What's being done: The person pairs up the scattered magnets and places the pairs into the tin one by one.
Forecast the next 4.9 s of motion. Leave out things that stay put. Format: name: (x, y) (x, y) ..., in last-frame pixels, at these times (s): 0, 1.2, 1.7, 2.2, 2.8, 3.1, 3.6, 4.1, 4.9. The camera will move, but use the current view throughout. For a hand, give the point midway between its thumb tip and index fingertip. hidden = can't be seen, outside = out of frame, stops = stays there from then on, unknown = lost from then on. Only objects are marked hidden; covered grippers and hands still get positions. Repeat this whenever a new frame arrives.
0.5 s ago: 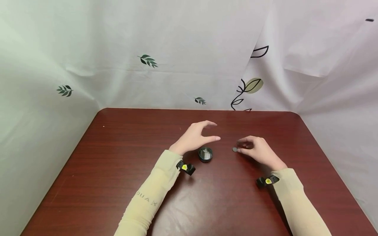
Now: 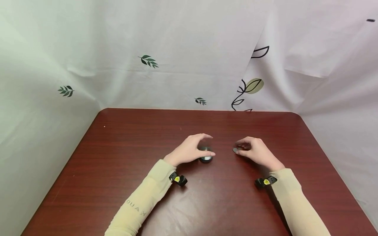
small dark gray disc magnet: (235, 150) (235, 150) (234, 153) (234, 153) (234, 152) (233, 151) (231, 153) (231, 152) (227, 149)
left hand: (212, 146) (206, 156) (206, 156) unknown
right hand: (235, 149) (234, 152) (234, 154) (234, 155) (235, 152) (232, 153) (232, 155) (231, 155) (226, 151)

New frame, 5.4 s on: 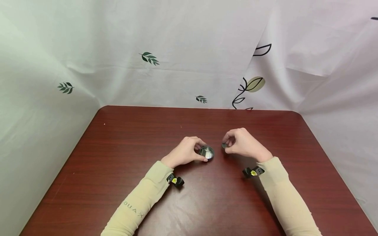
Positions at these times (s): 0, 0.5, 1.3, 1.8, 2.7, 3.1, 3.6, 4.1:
small dark gray disc magnet: (224, 146) (222, 145) (216, 145) (213, 145) (208, 147) (208, 148) stops
right hand: (223, 148) (221, 147) (215, 147) (211, 147) (205, 150) (204, 151) stops

